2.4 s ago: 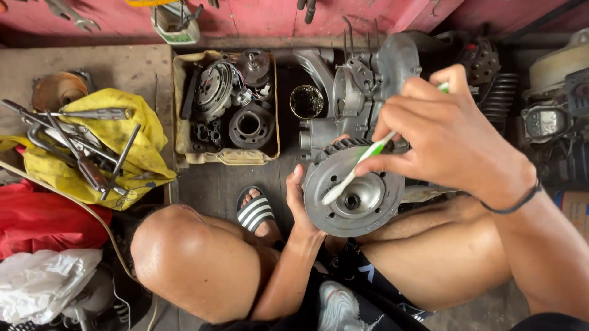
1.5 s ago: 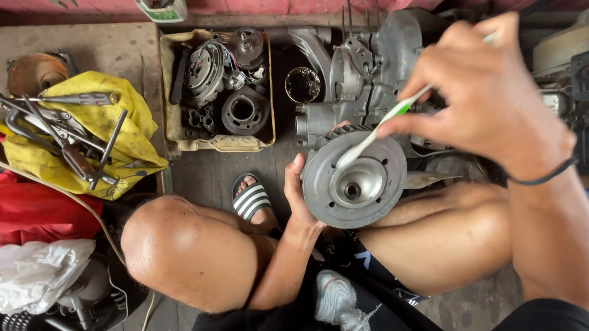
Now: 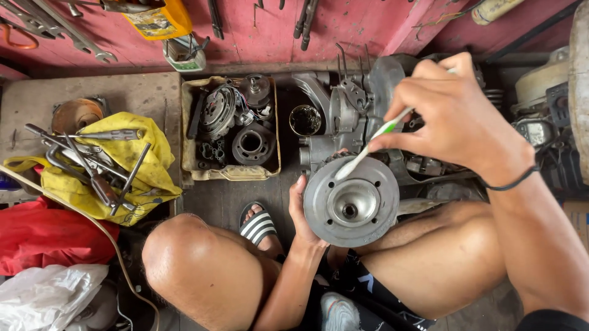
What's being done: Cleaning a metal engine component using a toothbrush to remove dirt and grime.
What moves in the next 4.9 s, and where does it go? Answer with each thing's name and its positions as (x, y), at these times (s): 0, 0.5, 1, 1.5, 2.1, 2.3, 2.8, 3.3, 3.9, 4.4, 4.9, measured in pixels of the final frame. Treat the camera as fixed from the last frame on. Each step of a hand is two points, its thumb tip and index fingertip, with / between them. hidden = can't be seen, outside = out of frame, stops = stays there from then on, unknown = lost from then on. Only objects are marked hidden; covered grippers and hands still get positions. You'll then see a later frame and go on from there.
white and green toothbrush: (388, 127) (369, 156) (381, 144) (390, 130) (379, 139) (369, 147) (380, 143) (402, 118) (387, 127) (369, 157) (388, 137)
left hand: (303, 175)/(346, 154) (303, 175)/(345, 156) (305, 173)/(346, 154) (304, 174)/(344, 154) (302, 173)/(341, 154) (302, 175)/(340, 160) (303, 175)/(344, 162) (304, 176)/(345, 164) (306, 175)/(345, 160) (308, 176)/(346, 167) (310, 176)/(348, 158)
right hand: (368, 159)/(392, 127) (359, 177)/(379, 141) (361, 172)/(385, 138) (371, 161)/(395, 130) (365, 171)/(389, 131) (360, 174)/(382, 133) (361, 173)/(393, 133) (372, 123)/(404, 119) (363, 124)/(393, 127) (353, 143)/(383, 141) (362, 129)/(398, 135)

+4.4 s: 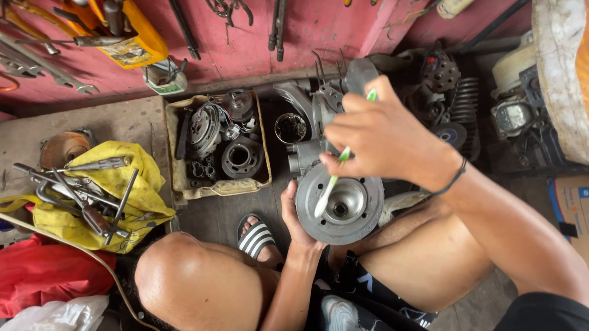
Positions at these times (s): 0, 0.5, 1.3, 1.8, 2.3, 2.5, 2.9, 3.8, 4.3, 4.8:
round finned metal cylinder head: (340, 201) (339, 199) (340, 197) (342, 203) (337, 198) (333, 197) (333, 197) (327, 193) (323, 193) (323, 196)
white and green toothbrush: (344, 156) (360, 135) (363, 132) (342, 166) (359, 147) (364, 133) (372, 138) (376, 135) (379, 145) (382, 148)
left hand: (291, 182)/(327, 169) (292, 182)/(327, 159) (295, 187)/(325, 156) (295, 186)/(326, 160) (288, 185)/(321, 158) (282, 185)/(316, 159) (283, 184)/(319, 165) (279, 185)/(310, 160) (270, 192)/(300, 160) (267, 201)/(295, 162)
right hand: (326, 145)/(355, 140) (334, 130)/(368, 132) (342, 125)/(376, 125) (321, 153)/(355, 150) (337, 139)/(364, 136) (339, 120)/(371, 126) (348, 119)/(385, 127) (355, 119)/(395, 128) (358, 124)/(392, 137) (359, 130)/(399, 140)

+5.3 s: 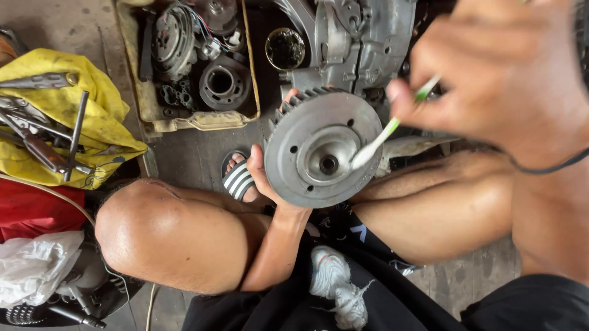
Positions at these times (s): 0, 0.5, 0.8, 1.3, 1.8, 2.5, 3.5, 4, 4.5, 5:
round finned metal cylinder head: (324, 147) (319, 143) (317, 141) (312, 137) (311, 133) (296, 126) (312, 99) (309, 107) (306, 105) (304, 103)
white and green toothbrush: (416, 98) (409, 103) (407, 99) (395, 90) (384, 96) (394, 90) (417, 85) (390, 128) (383, 140) (386, 138)
right hand: (391, 59)/(440, 84) (379, 70)/(429, 93) (379, 72)/(426, 76) (374, 69)/(409, 73) (361, 80)/(398, 81) (381, 108)/(417, 66) (416, 97)/(442, 70) (398, 131)/(411, 121) (393, 149)/(421, 142) (394, 145)/(416, 141)

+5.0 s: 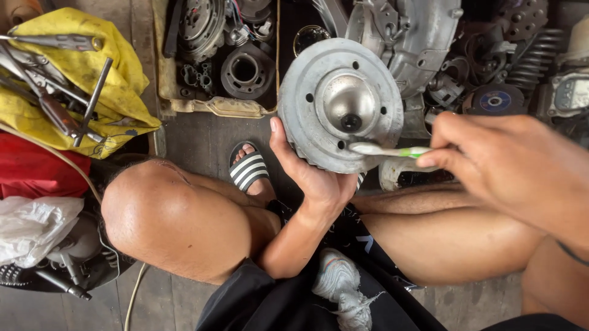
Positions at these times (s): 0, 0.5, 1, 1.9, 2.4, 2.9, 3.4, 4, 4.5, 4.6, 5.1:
round finned metal cylinder head: (341, 106) (333, 100) (336, 97) (320, 94) (326, 111) (332, 112) (334, 119) (339, 120) (334, 116) (337, 117) (332, 114)
white and green toothbrush: (416, 153) (418, 142) (406, 139) (404, 117) (401, 127) (408, 128) (416, 132) (404, 132) (422, 120) (402, 129) (411, 126)
left hand: (271, 125)/(305, 83) (265, 119)/(296, 82) (269, 114)/(301, 77) (257, 110)/(287, 73) (265, 121)/(301, 88) (276, 113)/(309, 89) (278, 119)/(305, 100) (277, 118)/(312, 95) (274, 122)/(307, 94) (275, 123)/(308, 94) (268, 130)/(299, 96)
right hand: (425, 161)/(448, 161) (423, 154)/(442, 152) (413, 153)/(450, 151) (412, 126)/(438, 124) (396, 140)/(426, 122) (395, 144)/(431, 120) (405, 146)/(438, 125) (400, 148)/(432, 122) (407, 135)/(440, 115) (398, 143)/(429, 120) (397, 139)/(426, 121)

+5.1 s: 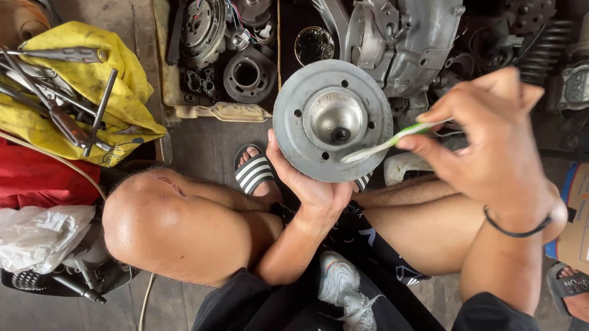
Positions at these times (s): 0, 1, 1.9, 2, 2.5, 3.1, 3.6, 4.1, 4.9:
round finned metal cylinder head: (332, 120) (322, 115) (324, 115) (324, 114) (328, 115) (338, 129) (349, 153) (346, 154) (360, 158)
white and green toothbrush: (410, 131) (405, 148) (377, 155) (389, 157) (378, 164) (396, 153) (467, 166) (449, 122) (463, 102)
left hand: (269, 138)/(298, 103) (261, 146)/(285, 103) (267, 139)/(294, 101) (268, 136)/(297, 100) (277, 137)/(290, 97) (290, 155)/(290, 90) (283, 163)/(319, 96) (287, 171)/(327, 104) (307, 180)/(345, 113)
right hand: (397, 145)/(426, 126) (401, 154)/(428, 153) (380, 164)/(410, 166) (391, 165)/(418, 166) (381, 175)/(415, 181) (419, 166)/(424, 167) (468, 147)/(468, 112) (456, 122)/(466, 107) (459, 89)/(457, 119)

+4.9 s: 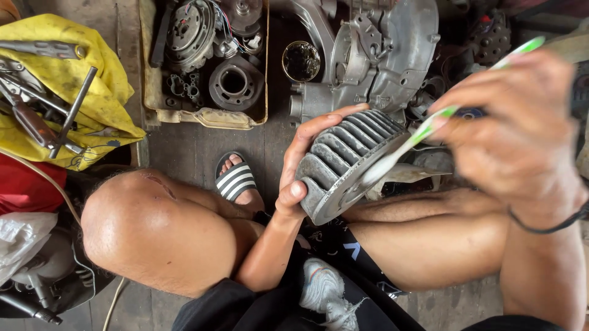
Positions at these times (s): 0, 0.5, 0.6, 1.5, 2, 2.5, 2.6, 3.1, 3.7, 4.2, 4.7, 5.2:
round finned metal cylinder head: (352, 165) (351, 154) (344, 144) (383, 110) (355, 131) (352, 135) (347, 134) (342, 138) (330, 141) (328, 144) (333, 155) (338, 160)
white and green toothbrush: (442, 116) (501, 76) (426, 96) (405, 38) (363, 119) (357, 130) (386, 115) (392, 130) (356, 151) (347, 165) (369, 168) (390, 166)
left hand: (301, 186)/(337, 123) (312, 176)/(334, 106) (317, 166)/(327, 97) (276, 98)/(332, 70) (306, 100)/(353, 96) (305, 107)/(341, 102) (299, 107)/(335, 101) (287, 111)/(334, 85) (269, 117)/(316, 84) (264, 122)/(313, 86) (268, 134)/(320, 95) (272, 142)/(328, 103)
right hand: (439, 104)/(437, 131) (452, 115)/(454, 71) (415, 145)/(419, 63) (409, 118)/(384, 57) (354, 191)/(347, 87) (354, 201)/(340, 99) (371, 173)/(369, 96) (396, 137)/(397, 112) (367, 167)/(377, 156) (368, 172)/(370, 160) (386, 181)/(387, 164) (406, 178)/(409, 171)

